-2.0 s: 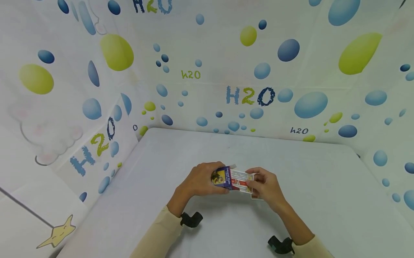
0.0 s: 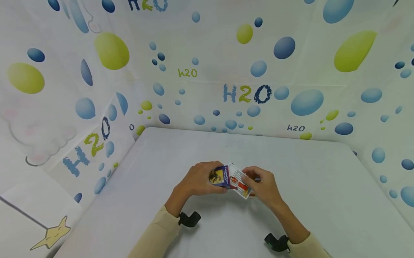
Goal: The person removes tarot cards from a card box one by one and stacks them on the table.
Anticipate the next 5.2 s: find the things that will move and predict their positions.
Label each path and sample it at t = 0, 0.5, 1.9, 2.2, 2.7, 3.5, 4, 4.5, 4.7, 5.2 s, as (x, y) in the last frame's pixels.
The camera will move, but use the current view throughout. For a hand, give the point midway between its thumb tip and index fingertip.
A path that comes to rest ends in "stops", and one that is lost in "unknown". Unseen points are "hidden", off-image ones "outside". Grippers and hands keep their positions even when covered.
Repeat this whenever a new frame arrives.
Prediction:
tarot card with red-robed figure: (240, 181) (241, 183) (255, 178) (256, 182) (255, 184) (253, 189) (252, 188) (249, 185) (249, 185) (249, 189)
right hand: (236, 175) (239, 177) (257, 173) (258, 177) (257, 180) (257, 187) (254, 182) (246, 184) stops

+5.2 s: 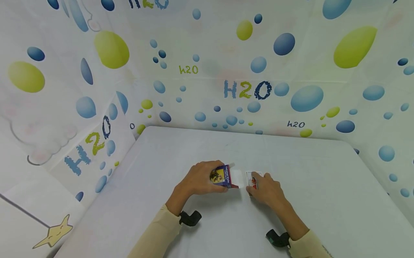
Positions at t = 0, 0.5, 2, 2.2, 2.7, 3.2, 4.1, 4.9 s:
blue and yellow tarot card box: (221, 176) (221, 175) (223, 179) (225, 181) (226, 183) (225, 182) (221, 177) (217, 173)
left hand: (221, 178) (221, 178) (224, 181) (226, 183) (228, 185) (227, 184) (223, 179) (219, 175)
right hand: (245, 181) (241, 183) (235, 176) (234, 177) (233, 181) (233, 178) (240, 175) (245, 177)

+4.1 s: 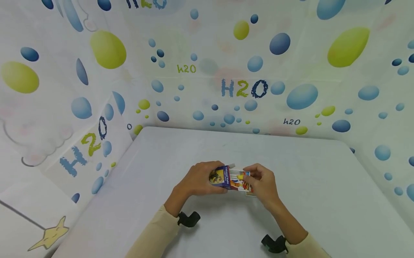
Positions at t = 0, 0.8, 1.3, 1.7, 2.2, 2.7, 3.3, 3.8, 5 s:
tarot card with yellow, red and blue picture: (239, 180) (237, 176) (238, 178) (238, 181) (239, 183) (240, 180) (250, 176) (253, 181) (253, 184)
right hand: (239, 173) (243, 176) (238, 174) (234, 173) (235, 175) (237, 173) (251, 170) (254, 175) (254, 179)

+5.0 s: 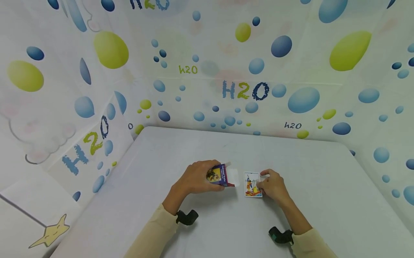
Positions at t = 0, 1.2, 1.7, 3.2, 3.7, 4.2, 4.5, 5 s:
blue and yellow tarot card box: (217, 174) (218, 174) (219, 175) (228, 183) (225, 180) (222, 176) (221, 175) (219, 173)
left hand: (218, 177) (218, 177) (220, 178) (230, 186) (228, 183) (224, 180) (223, 178) (221, 176)
right hand: (254, 179) (254, 179) (251, 169) (234, 182) (232, 177) (233, 175) (233, 174) (235, 172)

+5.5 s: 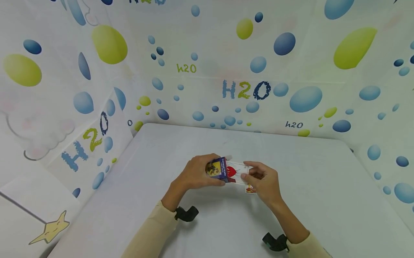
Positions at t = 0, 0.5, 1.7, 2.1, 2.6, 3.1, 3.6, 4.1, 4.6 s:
blue and yellow tarot card box: (217, 168) (215, 166) (220, 174) (221, 177) (219, 173) (216, 170) stops
tarot card with red heart and swords: (235, 173) (236, 170) (239, 181) (241, 184) (242, 183) (242, 179) (249, 174) (252, 176) (253, 178)
left hand: (219, 171) (217, 167) (222, 177) (223, 179) (221, 176) (217, 172) stops
right hand: (238, 168) (239, 167) (237, 173) (238, 175) (240, 177) (244, 174) (250, 170) (253, 170) (255, 172)

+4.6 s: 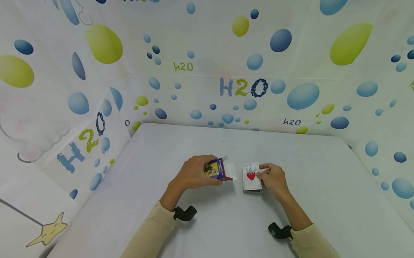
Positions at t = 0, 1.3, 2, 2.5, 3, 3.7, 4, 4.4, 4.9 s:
blue and yellow tarot card box: (215, 169) (215, 168) (215, 168) (215, 168) (215, 168) (217, 170) (222, 174) (226, 177) (226, 177)
left hand: (215, 171) (216, 170) (217, 170) (217, 170) (217, 170) (219, 172) (224, 177) (227, 180) (227, 181)
right hand: (253, 171) (252, 172) (251, 177) (251, 177) (252, 176) (246, 170) (241, 167) (233, 175) (232, 178)

